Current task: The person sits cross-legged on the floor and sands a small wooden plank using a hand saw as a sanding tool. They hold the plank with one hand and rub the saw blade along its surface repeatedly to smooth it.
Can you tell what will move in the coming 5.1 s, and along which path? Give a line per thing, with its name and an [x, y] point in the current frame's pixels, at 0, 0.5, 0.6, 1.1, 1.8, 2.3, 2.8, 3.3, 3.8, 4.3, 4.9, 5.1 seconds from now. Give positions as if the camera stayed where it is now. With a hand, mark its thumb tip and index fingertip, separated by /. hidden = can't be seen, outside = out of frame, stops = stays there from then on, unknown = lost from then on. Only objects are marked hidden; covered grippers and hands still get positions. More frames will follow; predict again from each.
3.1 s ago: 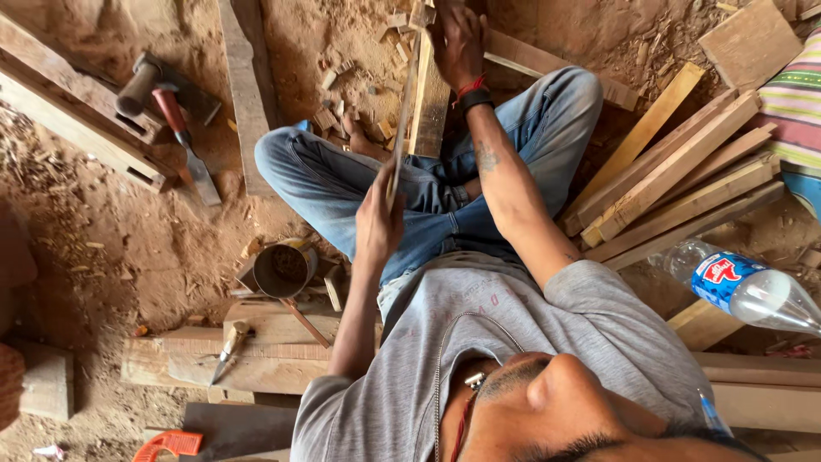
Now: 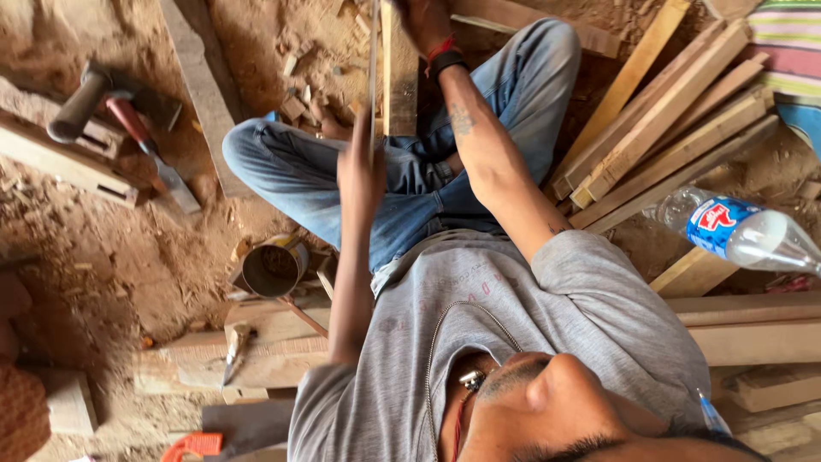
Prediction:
hand saw with long steel blade: [373, 62] [376, 2] [376, 12] outside outside [378, 99] [371, 105] outside [373, 72] [372, 124] [372, 87] [377, 112]
left hand: [376, 139]/[362, 98] [385, 75]/[366, 28] [382, 86]/[364, 41] [384, 99]/[366, 52] [394, 81]/[375, 33] [385, 211]/[367, 177] [376, 211]/[360, 169] [390, 79]/[372, 29] [382, 162]/[366, 123] [374, 235]/[357, 203] [379, 183]/[366, 144] [382, 228]/[367, 193]

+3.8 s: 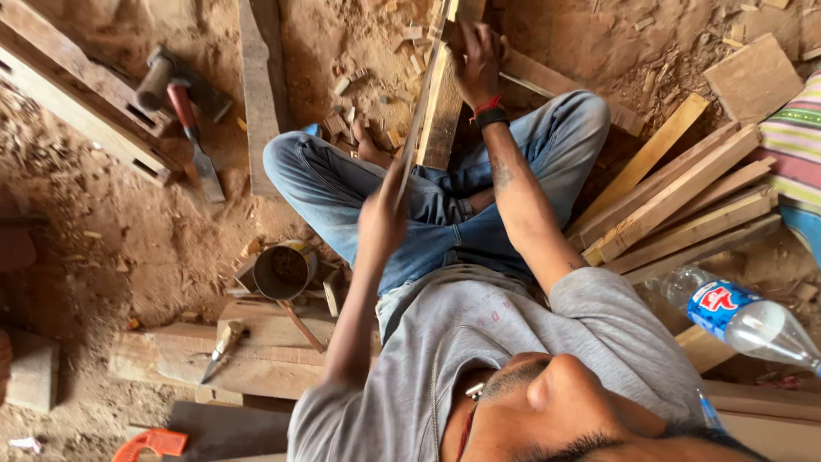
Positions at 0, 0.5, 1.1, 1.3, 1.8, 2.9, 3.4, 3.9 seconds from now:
hand saw with long steel blade: [419, 113] [408, 158] [417, 126] [415, 149] [417, 120] [446, 27] [422, 110] [412, 142]
left hand: [409, 195]/[403, 157] [388, 263]/[380, 228] [404, 214]/[401, 176] [397, 257]/[390, 222] [401, 219]/[396, 183] [434, 109]/[428, 64] [403, 217]/[396, 184] [393, 243]/[387, 209]

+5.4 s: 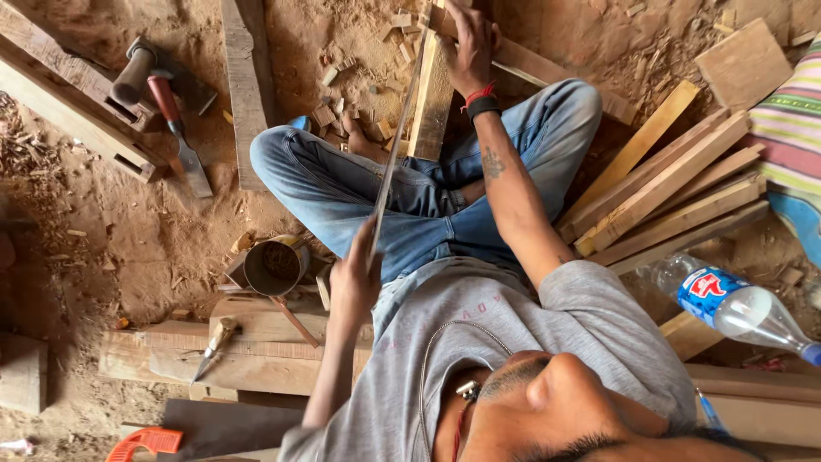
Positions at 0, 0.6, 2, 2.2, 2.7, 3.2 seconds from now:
hand saw with long steel blade: [398, 139] [404, 141] [402, 142] [412, 111] [407, 124] [413, 118]
left hand: [379, 252]/[369, 219] [389, 245]/[381, 209] [390, 245]/[380, 211] [393, 224]/[384, 190] [395, 226]/[384, 190] [404, 229]/[396, 195]

